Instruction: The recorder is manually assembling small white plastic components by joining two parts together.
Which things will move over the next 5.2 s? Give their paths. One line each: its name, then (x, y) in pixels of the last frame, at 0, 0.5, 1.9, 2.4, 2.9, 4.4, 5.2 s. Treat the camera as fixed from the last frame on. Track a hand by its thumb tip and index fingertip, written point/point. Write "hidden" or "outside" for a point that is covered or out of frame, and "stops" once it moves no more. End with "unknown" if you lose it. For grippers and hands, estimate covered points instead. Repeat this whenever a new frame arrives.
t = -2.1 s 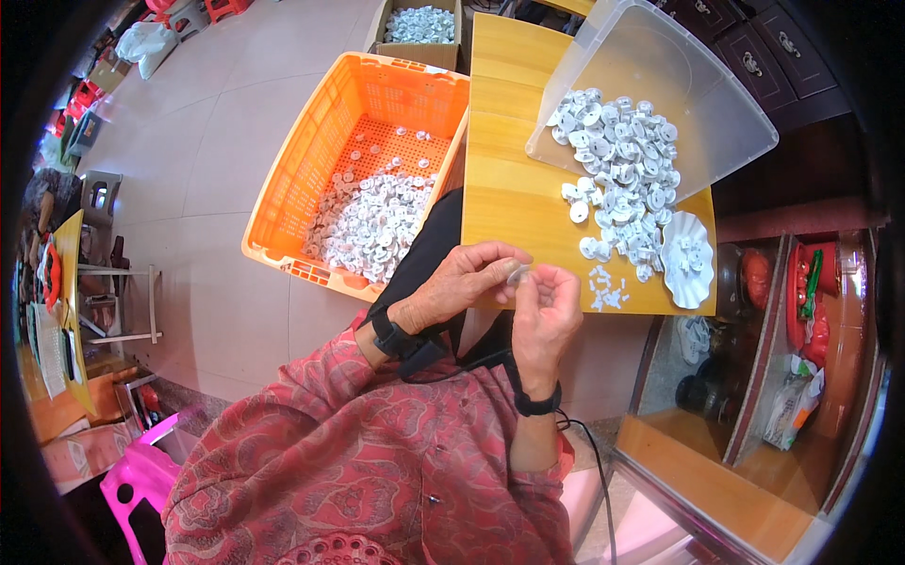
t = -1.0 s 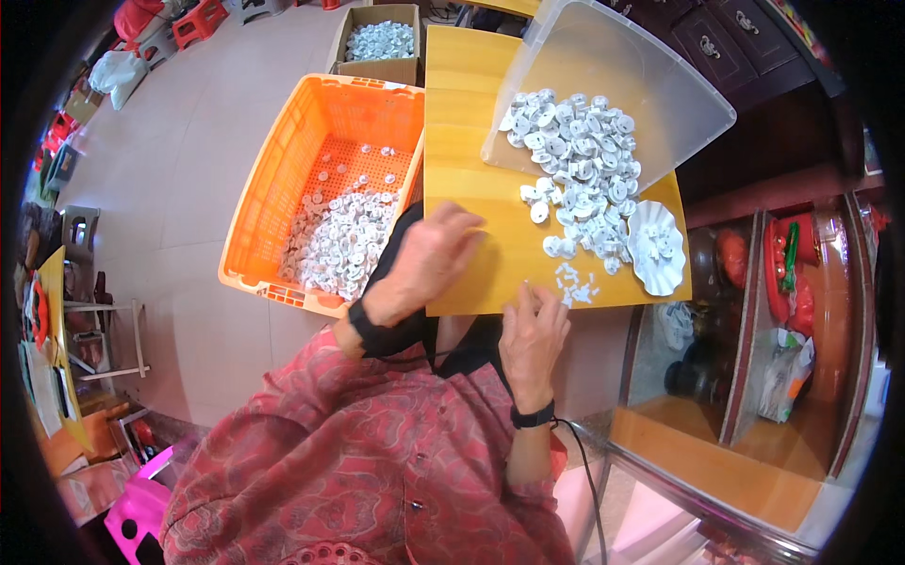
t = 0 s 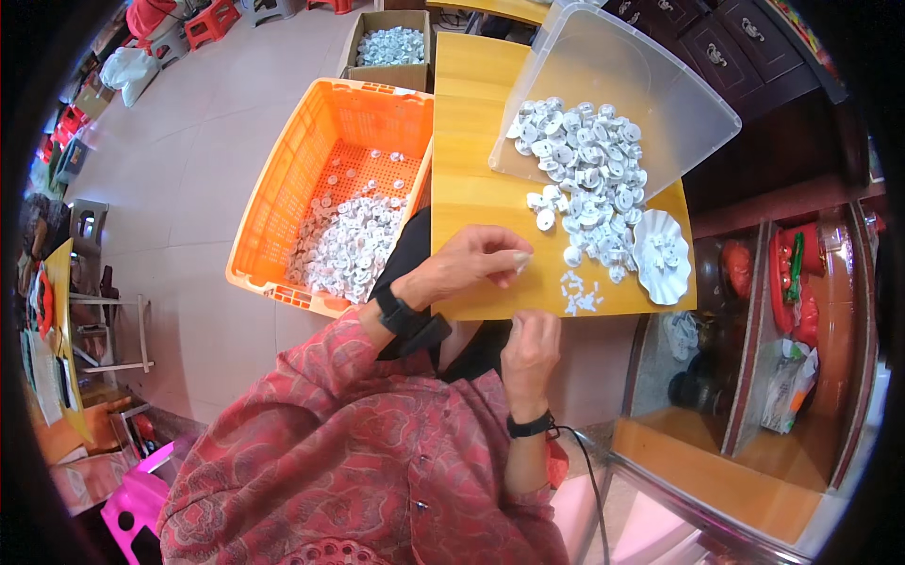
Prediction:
white plastic disc: (522, 261) (499, 280) (492, 285) (491, 288) (493, 283) (493, 287) (408, 224)
left hand: (523, 260)/(527, 258) (484, 269)/(502, 269) (484, 269)/(496, 273) (484, 272)/(498, 279) (483, 269)/(497, 274) (482, 271)/(499, 276) (400, 215)/(409, 216)
right hand: (518, 319)/(521, 315) (511, 293)/(513, 292) (501, 295)/(507, 296) (499, 294)/(504, 295) (503, 296)/(508, 297) (501, 299)/(507, 299) (551, 293)/(554, 288)

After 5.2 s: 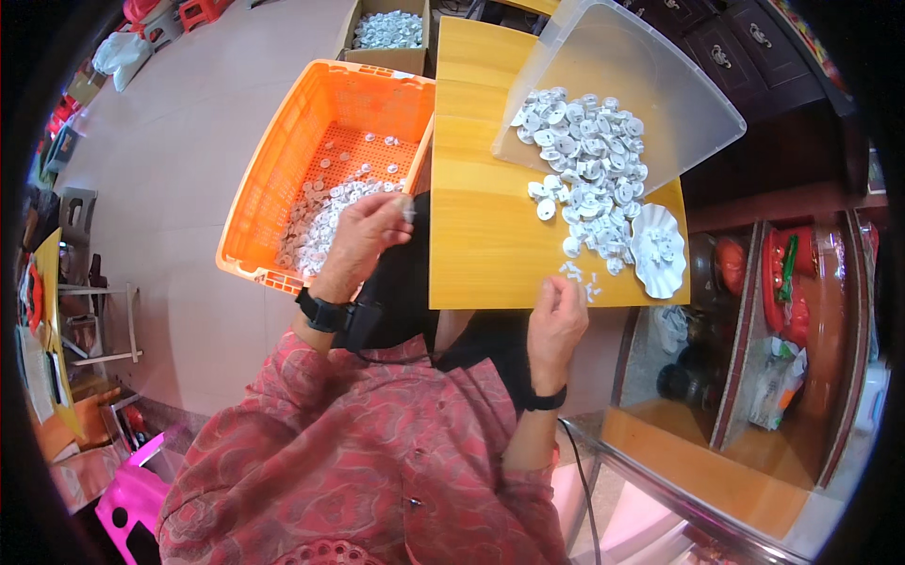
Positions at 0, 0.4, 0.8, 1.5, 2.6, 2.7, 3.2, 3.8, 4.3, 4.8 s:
white plastic disc: (571, 246) (557, 244) (489, 252) (491, 256) (494, 274) (495, 274) (494, 280) (492, 283) (494, 279) (489, 273)
left hand: (399, 201)/(408, 202) (368, 207)/(356, 199) (489, 260)/(501, 231) (488, 262)/(489, 247) (480, 259)/(498, 256) (481, 260)/(499, 257) (486, 268)/(499, 263) (490, 277)/(498, 273) (491, 272)/(499, 269) (482, 261)/(493, 258)
right hand: (549, 284)/(553, 278) (558, 268)/(562, 245) (499, 275)/(498, 250) (529, 310)/(538, 285) (503, 289)/(511, 284) stops

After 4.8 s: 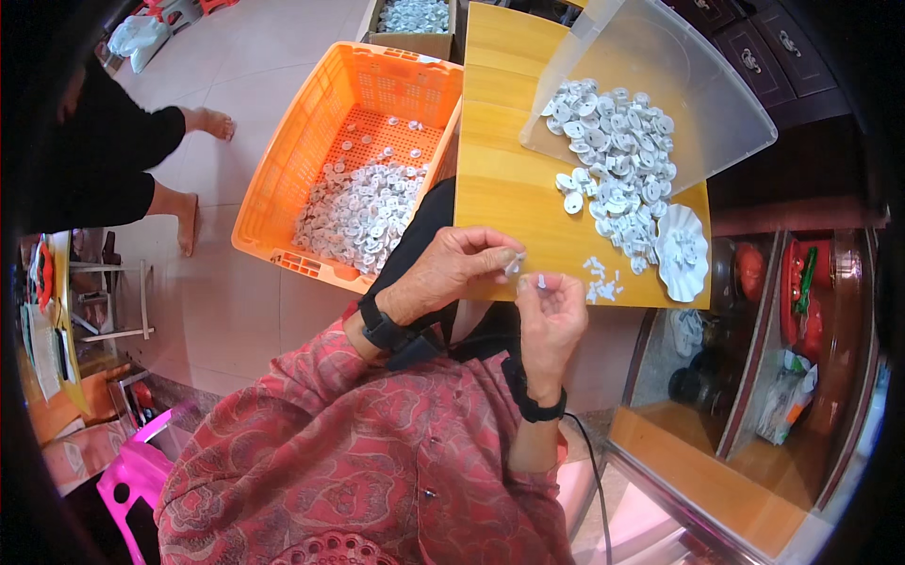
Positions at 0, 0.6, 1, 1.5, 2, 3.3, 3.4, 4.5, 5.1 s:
white plastic disc: (573, 203) (573, 203) (577, 198) (566, 210) (554, 224) (521, 267) (520, 268) (512, 278) (510, 272)
left hand: (506, 251)/(516, 249) (404, 190)/(396, 182) (572, 210)/(573, 188) (566, 212)/(566, 203) (550, 229)/(550, 224) (512, 280)/(524, 254) (512, 281)/(523, 255) (508, 300)/(522, 274) (508, 294)/(519, 266)
right hand: (525, 280)/(540, 279) (540, 278)/(536, 278) (546, 284)/(541, 284) (538, 283)/(536, 284) (548, 286)/(546, 285) (538, 279)/(540, 275) (537, 279)/(539, 275) (524, 284)/(539, 277) (528, 279)/(540, 272)

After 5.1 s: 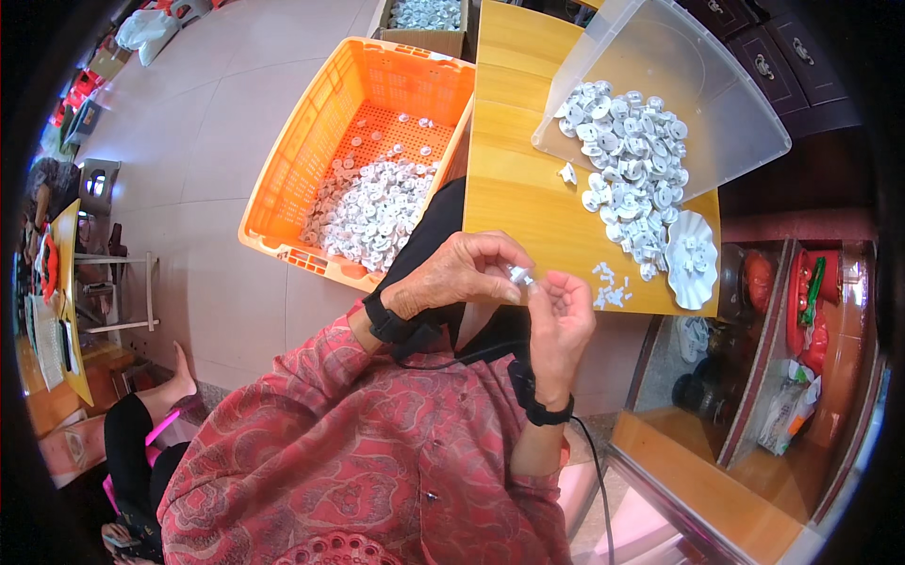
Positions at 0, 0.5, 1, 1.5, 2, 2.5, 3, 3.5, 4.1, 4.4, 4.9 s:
white plastic disc: (567, 174) (567, 174) (567, 174) (569, 175) (549, 205) (526, 240) (519, 260) stops
small white plastic pin: hidden hidden hidden (588, 270) (563, 280) (550, 284) (536, 288) (526, 278) hidden hidden hidden
left hand: (516, 299)/(527, 271) (514, 295)/(526, 267) (415, 208)/(402, 190) (557, 187)/(555, 166) (550, 192)/(549, 184) (521, 248)/(525, 229) (511, 269)/(526, 244) (510, 269)/(526, 247) (513, 279)/(528, 263) (513, 273)/(527, 259) (513, 269)/(527, 255)
right hand: (537, 284)/(549, 277) (535, 279)/(545, 277) (552, 292)/(561, 289) (577, 289)/(587, 273) (565, 307)/(574, 280) (553, 310)/(556, 301) (543, 286)/(544, 274) (533, 281)/(552, 262) (526, 279)/(536, 262) (525, 278)/(541, 261) (526, 278)/(543, 261)

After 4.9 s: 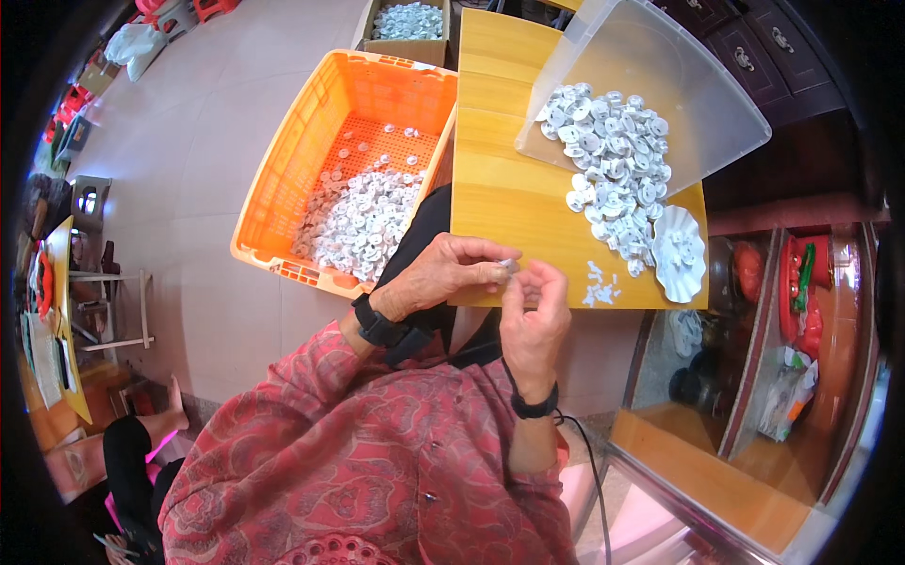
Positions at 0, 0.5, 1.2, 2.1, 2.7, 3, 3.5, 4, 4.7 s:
white plastic disc: (508, 266) (441, 216) hidden hidden hidden hidden hidden hidden hidden
white plastic disc: (574, 201) (574, 201) (574, 201) (566, 202) (552, 220) (545, 229) (524, 265) (517, 270) (516, 273)
small white plastic pin: hidden hidden (561, 281) (525, 291) (525, 292) (526, 302) (533, 287) (527, 277) hidden
left hand: (501, 271)/(515, 256) (445, 224)/(449, 209) (551, 194)/(548, 176) (562, 204)/(560, 192) (551, 222)/(550, 212) (537, 234)/(542, 223) (505, 257)/(526, 253) (500, 256)/(521, 260) (502, 260)/(519, 265)
right hand: (515, 279)/(531, 261) (565, 283)/(575, 272) (548, 294)/(555, 285) (504, 307)/(530, 291) (518, 308)/(523, 296) (526, 310)/(529, 302) (537, 293)/(550, 288) (534, 282)/(547, 278) (528, 282)/(542, 281)

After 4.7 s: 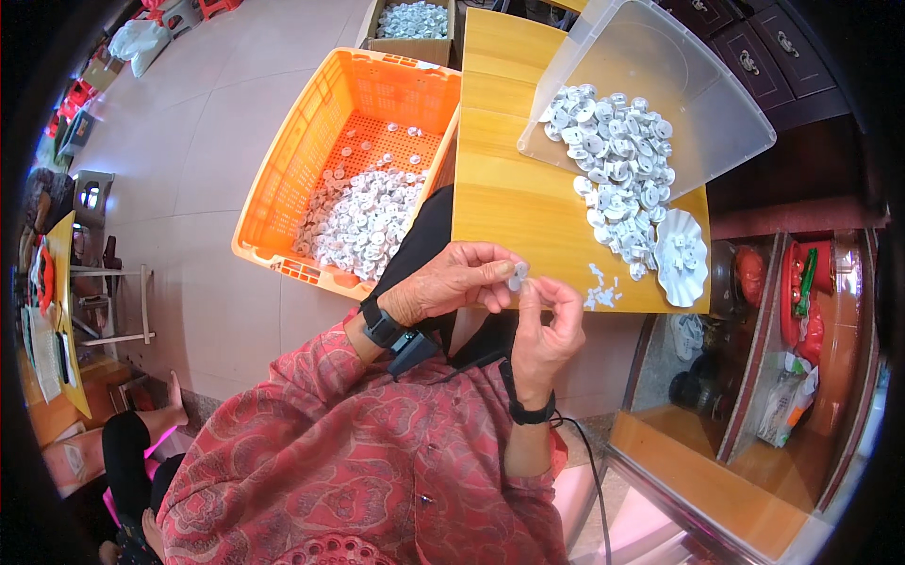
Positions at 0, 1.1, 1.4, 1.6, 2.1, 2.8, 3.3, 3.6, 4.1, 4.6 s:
white plastic disc: (518, 275) (514, 280) (514, 280) (513, 277) (513, 279) (515, 281) (518, 287) (518, 287) (447, 224) hidden
left hand: (503, 262)/(520, 267) (509, 261)/(517, 273) (510, 265)/(516, 276) (509, 262)/(517, 273) (508, 263)/(516, 273) (510, 266)/(521, 272) (513, 272)/(523, 281) (510, 269)/(522, 280) (444, 213)/(451, 214) (382, 208)/(372, 204)
right hand: (529, 285)/(543, 284) (527, 286)/(542, 281) (528, 284)/(539, 286) (525, 285)/(537, 287) (525, 286)/(538, 292) (526, 288)/(539, 297) (527, 294)/(541, 298) (534, 296)/(545, 294) (548, 289)/(556, 284) (585, 289)/(589, 279)

